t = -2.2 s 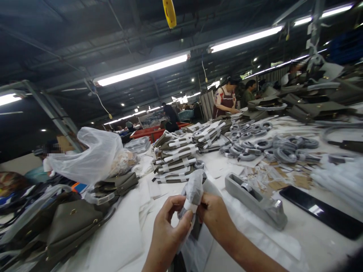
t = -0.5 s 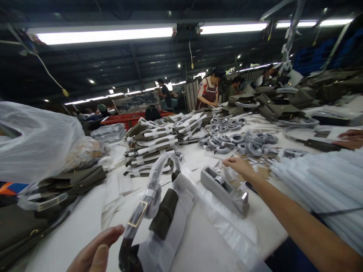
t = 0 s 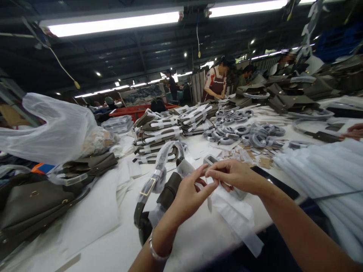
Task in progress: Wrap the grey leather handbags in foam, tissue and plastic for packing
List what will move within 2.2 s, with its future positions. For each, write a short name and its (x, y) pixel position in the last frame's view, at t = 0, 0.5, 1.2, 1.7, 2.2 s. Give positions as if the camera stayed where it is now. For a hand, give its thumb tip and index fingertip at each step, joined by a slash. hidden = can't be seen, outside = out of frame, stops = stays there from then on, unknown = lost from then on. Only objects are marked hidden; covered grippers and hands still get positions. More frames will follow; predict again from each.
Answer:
grey leather handbag with wrapped handle: (163, 202) (163, 202) (150, 210) (157, 212) (172, 217)
translucent plastic wrapping strip: (234, 215) (198, 197) (187, 214) (177, 210) (187, 213)
left hand: (215, 184)/(212, 168) (197, 184)/(201, 184) (125, 191)/(127, 191) (128, 206)/(132, 207) (152, 202)/(158, 188)
right hand: (208, 173)/(211, 182) (197, 198)/(190, 174) (162, 200)/(163, 204) (154, 199)/(156, 205) (151, 201)/(151, 207)

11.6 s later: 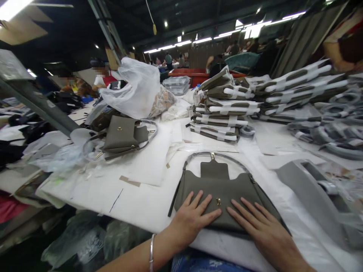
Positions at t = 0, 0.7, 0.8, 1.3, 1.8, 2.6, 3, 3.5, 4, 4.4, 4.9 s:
white tissue sheet: (150, 160) (150, 160) (150, 160) (150, 160) (168, 171) (214, 199) (218, 199) (222, 198) (223, 200) stops
left hand: (204, 217)/(220, 211) (215, 241)/(220, 215) (212, 225)/(221, 214) (215, 219)/(220, 212) (211, 220)/(219, 212) (210, 231)/(214, 210) (209, 234)/(214, 212) (214, 248)/(219, 228) (219, 217)/(217, 195) (216, 218)/(214, 194) (215, 218)/(214, 195)
right hand: (257, 223)/(228, 208) (169, 151)/(170, 154) (166, 150)/(167, 152) (168, 147)/(169, 149) unknown

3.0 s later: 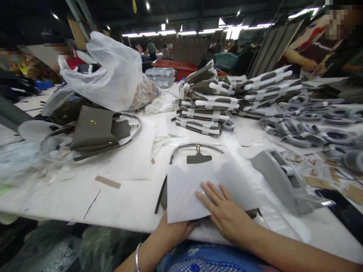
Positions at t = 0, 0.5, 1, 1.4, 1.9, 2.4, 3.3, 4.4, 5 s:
white tissue sheet: (204, 189) (208, 188) (209, 190) (207, 188) (208, 190) (208, 189) (208, 184) (203, 167) (205, 172)
left hand: (196, 222)/(200, 202) (201, 235)/(205, 216) (205, 206)/(203, 186) (202, 207)/(200, 185) (202, 208)/(200, 186) unknown
right hand: (215, 210)/(196, 194) (211, 211)/(199, 193) (213, 214)/(206, 198) (212, 203)/(203, 191) (211, 202)/(204, 197) (213, 201)/(205, 196) (214, 200)/(204, 194) (214, 169)/(213, 169) (208, 171)/(214, 176)

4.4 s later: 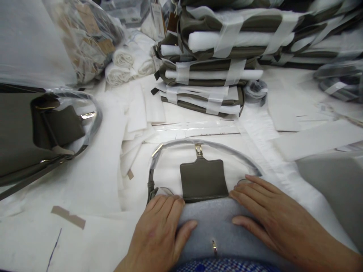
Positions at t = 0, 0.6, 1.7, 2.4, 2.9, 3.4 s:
grey leather handbag with gold clasp: (211, 223) (211, 223) (218, 258) (212, 248) (203, 222) (206, 222)
left hand: (194, 223)/(187, 210) (198, 219)/(205, 202) outside/(219, 234) outside/(217, 244) unknown
right hand: (235, 219)/(230, 202) (220, 205)/(229, 202) (227, 247)/(207, 239) (216, 264)/(206, 259) (211, 246)/(205, 236) (210, 244)/(209, 237)

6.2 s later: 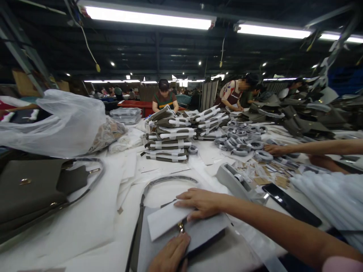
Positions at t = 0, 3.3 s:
thin white foam strip: (168, 217) (185, 220)
left hand: (177, 257)/(190, 238) (176, 242)/(189, 219)

